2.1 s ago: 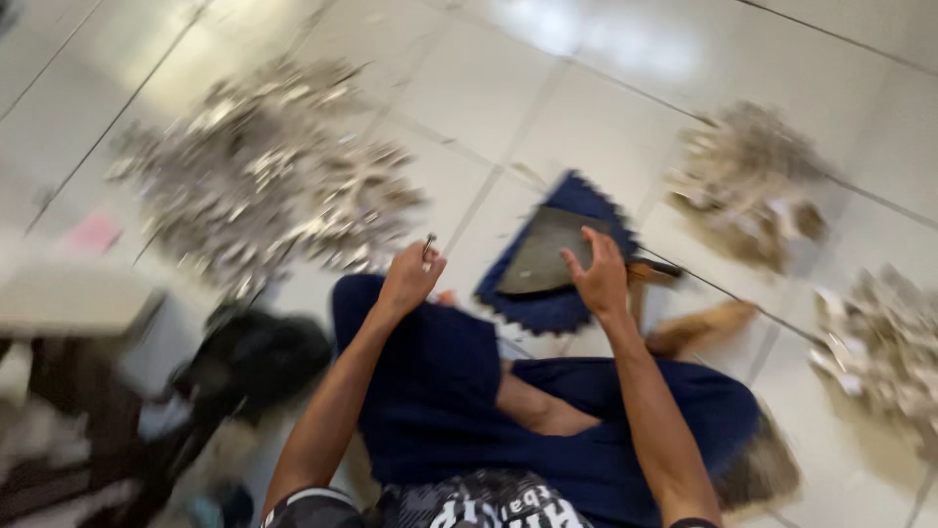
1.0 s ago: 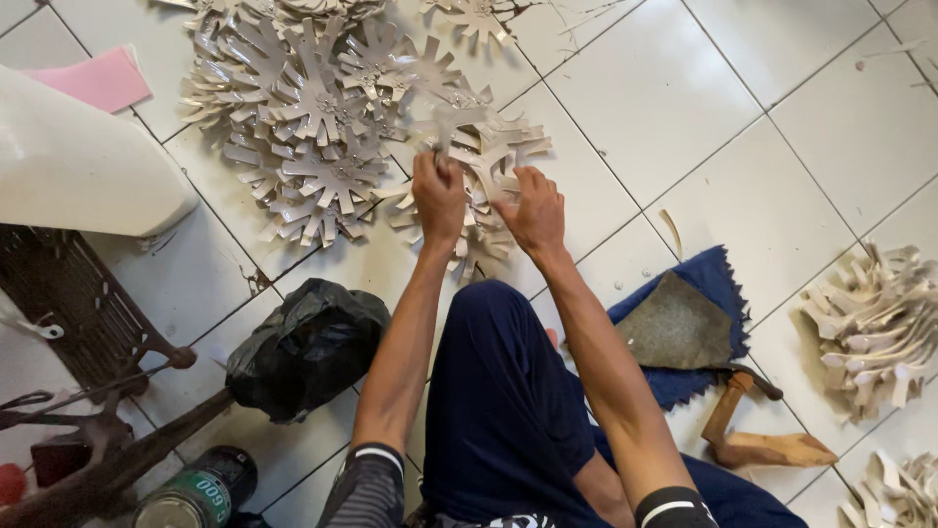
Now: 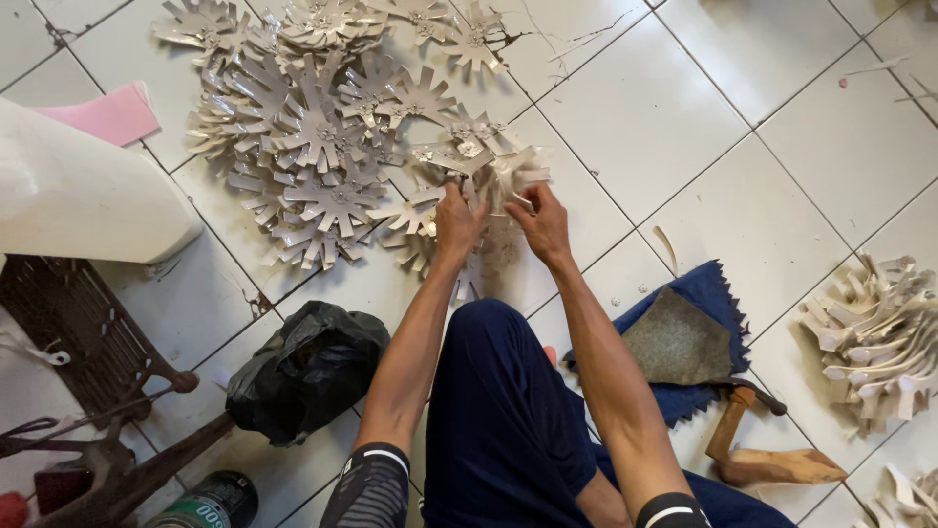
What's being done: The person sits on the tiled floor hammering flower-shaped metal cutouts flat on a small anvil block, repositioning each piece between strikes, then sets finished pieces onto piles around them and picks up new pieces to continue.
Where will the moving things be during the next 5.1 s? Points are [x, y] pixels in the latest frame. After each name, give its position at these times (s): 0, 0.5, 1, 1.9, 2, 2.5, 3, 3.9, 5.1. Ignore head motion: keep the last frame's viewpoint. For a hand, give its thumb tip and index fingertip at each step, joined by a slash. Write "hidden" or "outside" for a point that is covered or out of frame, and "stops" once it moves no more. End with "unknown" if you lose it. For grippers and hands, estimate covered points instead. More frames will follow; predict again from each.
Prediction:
wooden-handled hammer: [734, 411] [734, 411] [734, 411] [734, 411] [734, 411] [734, 411] [748, 399] [746, 419] [717, 418]
small metal punch: [454, 180] [466, 182] [631, 322] [613, 368] [610, 366] [620, 352] [630, 337] [659, 334] [676, 321]
bunch of beige Y-shaped cutouts: [513, 176] [565, 162] [684, 328] [661, 366] [658, 359] [653, 370] [662, 392] stops
left hand: [486, 198]/[463, 190] [491, 178]/[474, 192] [653, 343]/[629, 331] [625, 382]/[608, 367] [616, 382]/[603, 367] [618, 387]/[610, 368] [638, 348]/[631, 343] [649, 339]/[664, 335] [674, 328]/[677, 322]
right hand: [508, 206]/[524, 199] [563, 203]/[578, 190] [676, 379]/[685, 359] [659, 392]/[657, 382] [650, 371]/[648, 360] [643, 366]/[660, 351] [705, 396]/[731, 391] [720, 419]/[722, 407] [692, 420]/[677, 432]

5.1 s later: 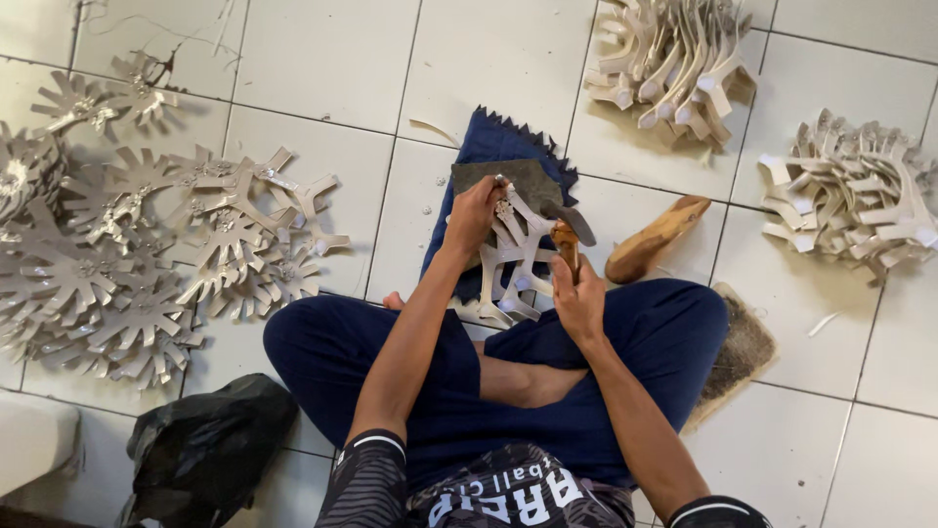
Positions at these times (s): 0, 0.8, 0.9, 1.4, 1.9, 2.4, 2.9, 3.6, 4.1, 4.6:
wooden-handled hammer: [566, 242] [670, 245] [654, 253] [562, 227] [540, 236] [590, 270] [551, 240] [548, 259] [555, 241] [596, 202]
small metal punch: [500, 182] [511, 183] [512, 185] [472, 171] [469, 194] [486, 197] [441, 203] [472, 217] [471, 214] hidden
left hand: [502, 189]/[502, 182] [505, 194]/[508, 178] [504, 196]/[510, 180] [473, 181]/[476, 174] [474, 200]/[476, 194] [481, 211]/[486, 195] [448, 212]/[450, 207] [472, 227]/[474, 218] [470, 227]/[476, 220] [504, 262]/[481, 256]
right hand: [555, 257]/[558, 274] [644, 299]/[623, 274] [598, 270]/[578, 259] [552, 243]/[553, 256] [533, 253]/[538, 264] [539, 272]/[540, 264] [544, 256]/[545, 269] [542, 276]/[543, 279] [545, 267]/[553, 257] [584, 225]/[611, 203]

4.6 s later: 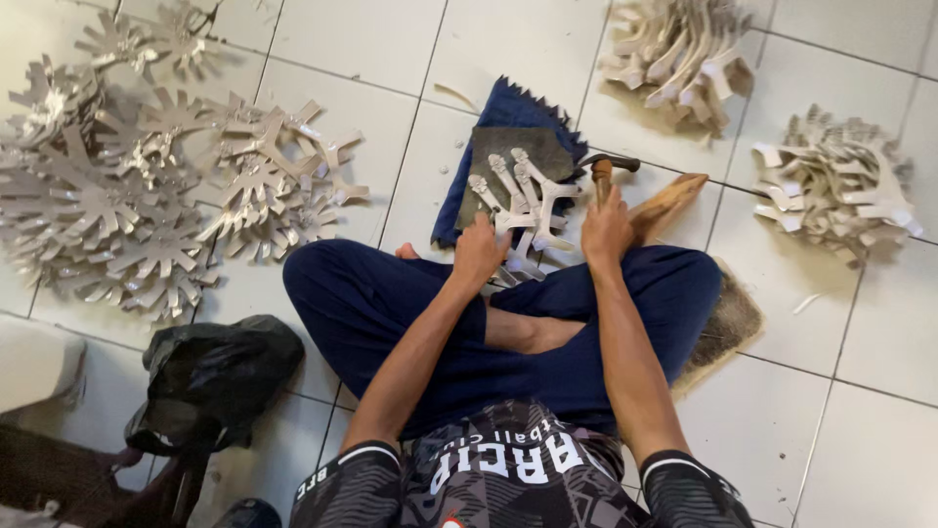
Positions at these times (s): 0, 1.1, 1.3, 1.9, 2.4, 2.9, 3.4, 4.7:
small metal punch: hidden [498, 233] [497, 230] [495, 220] [268, 247] [274, 152] [265, 147] hidden
bunch of beige Y-shaped cutouts: [525, 210] [535, 207] [559, 197] [642, 76] stops
bunch of beige Y-shaped cutouts: [303, 150] [303, 150] [303, 150] [303, 150] [303, 150] [338, 128] [340, 110] [521, 208]
left hand: [511, 231]/[490, 224] [516, 233]/[498, 242] [506, 226]/[515, 224] [511, 216]/[515, 222] [278, 230]/[290, 232] [302, 148]/[280, 157] [286, 143]/[272, 153] [501, 237]/[488, 233]
right hand: [589, 201]/[615, 182] [515, 255]/[525, 241] [535, 235]/[540, 225] [613, 162]/[633, 157] [419, 195]/[426, 176] [376, 165]/[384, 158] [365, 143]/[367, 134] [538, 232]/[547, 226]

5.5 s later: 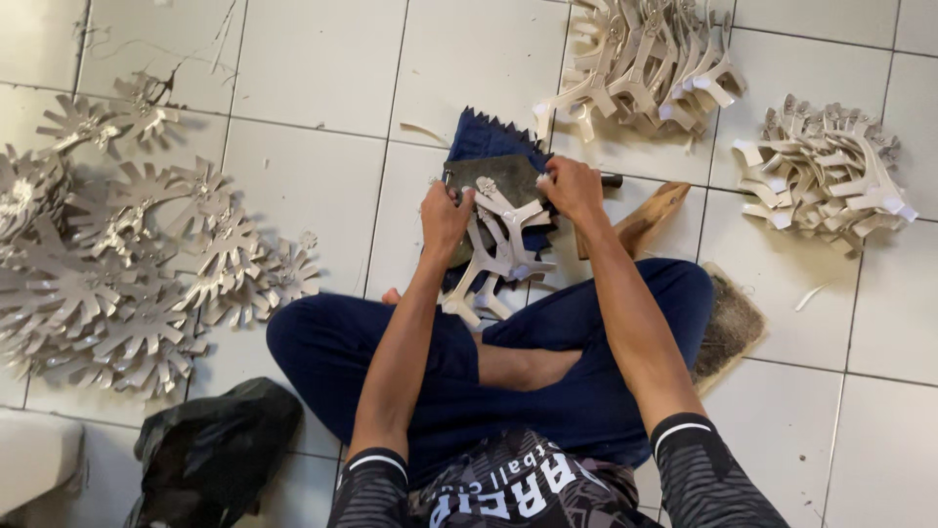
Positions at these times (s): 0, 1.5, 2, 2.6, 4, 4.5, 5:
small metal punch: [450, 182] [446, 242] [453, 242] [458, 245] [496, 417] [513, 471] [520, 429]
single beige Y-shaped cutout: hidden [491, 277] [518, 278] [513, 278] [549, 293] [567, 317] [548, 310]
left hand: [471, 191]/[452, 199] [465, 236]/[457, 253] [474, 239]/[460, 259] [478, 243]/[463, 259] [506, 371]/[475, 396] [532, 412]/[484, 435] [523, 382]/[499, 413]
right hand: [539, 182]/[547, 168] [483, 242]/[490, 226] [505, 238]/[507, 231] [496, 249]/[496, 243] [541, 365]/[551, 358] [557, 394]/[567, 389] [551, 376]/[563, 367]

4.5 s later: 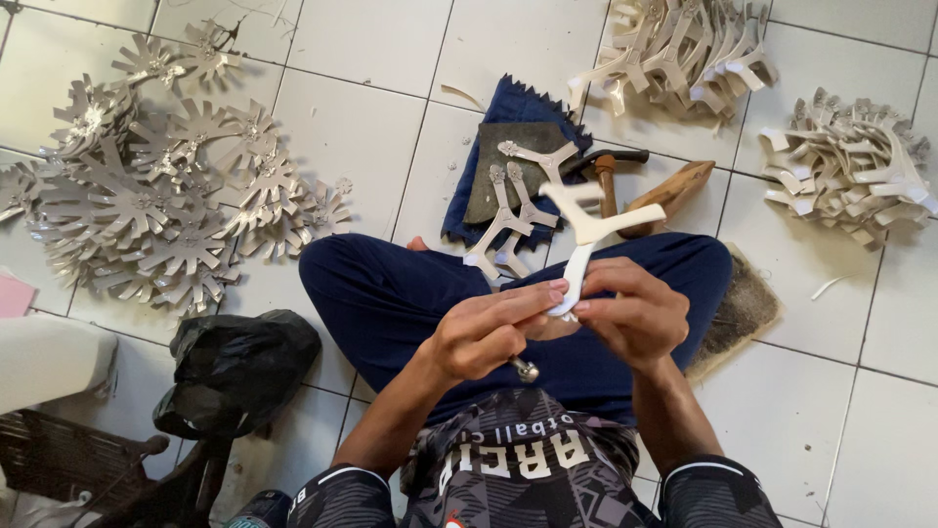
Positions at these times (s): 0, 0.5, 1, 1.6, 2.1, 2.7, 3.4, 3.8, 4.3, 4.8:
small metal punch: [525, 370] [534, 340] [509, 302] [495, 256] [501, 261] [499, 259] [524, 305] [533, 313] [540, 320] [481, 198]
single beige Y-shaped cutout: [589, 232] [572, 233] [594, 239] [585, 244] [572, 238] [564, 231] [592, 230] [591, 230] [575, 231] [577, 250]
left hand: [547, 318]/[500, 337] [540, 298]/[515, 323] [549, 288]/[526, 302] [545, 271]/[538, 259] [542, 264]/[525, 259] [538, 258]/[510, 280] [556, 283]/[523, 310] [563, 287]/[530, 311] [558, 288]/[529, 307] [498, 209]/[483, 214]
right hand: [572, 309]/[583, 301] [567, 301]/[579, 289] [568, 290]/[582, 283] [563, 270]/[567, 258] [558, 264]/[567, 253] [558, 264]/[566, 254] [565, 267]/[587, 271] [569, 269]/[591, 268] [569, 280]/[578, 273] [598, 180]/[590, 180]

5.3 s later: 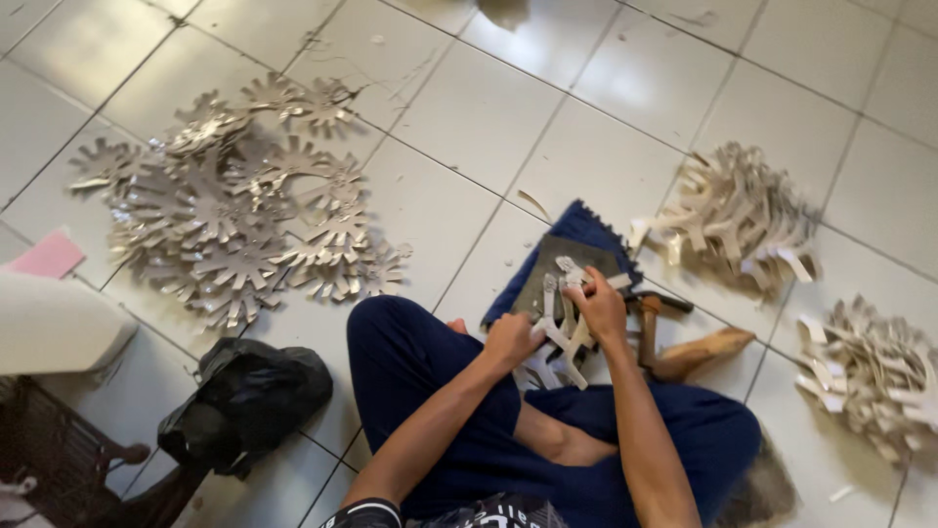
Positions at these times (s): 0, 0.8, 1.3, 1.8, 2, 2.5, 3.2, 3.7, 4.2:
wooden-handled hammer: [648, 318] [648, 318] [648, 318] [648, 318] [648, 318] [664, 312] [597, 324] [574, 319] [610, 334]
small metal punch: hidden hidden hidden hidden hidden [535, 272] [541, 284] [546, 288] [550, 277]
left hand: [542, 332]/[527, 328] [543, 334]/[531, 325] [539, 344]/[531, 330] [538, 346]/[521, 336] [530, 313]/[522, 311] [539, 280]/[542, 274] [541, 288]/[545, 281] [539, 297]/[547, 290] [552, 283]/[556, 280]
right hand: [566, 288]/[585, 269] [572, 300]/[590, 278] [569, 311]/[572, 295] [550, 317]/[567, 302] [583, 310]/[599, 298] [645, 316]/[671, 306] [578, 339]/[596, 324] [566, 348]/[578, 343] [590, 347]/[599, 356]

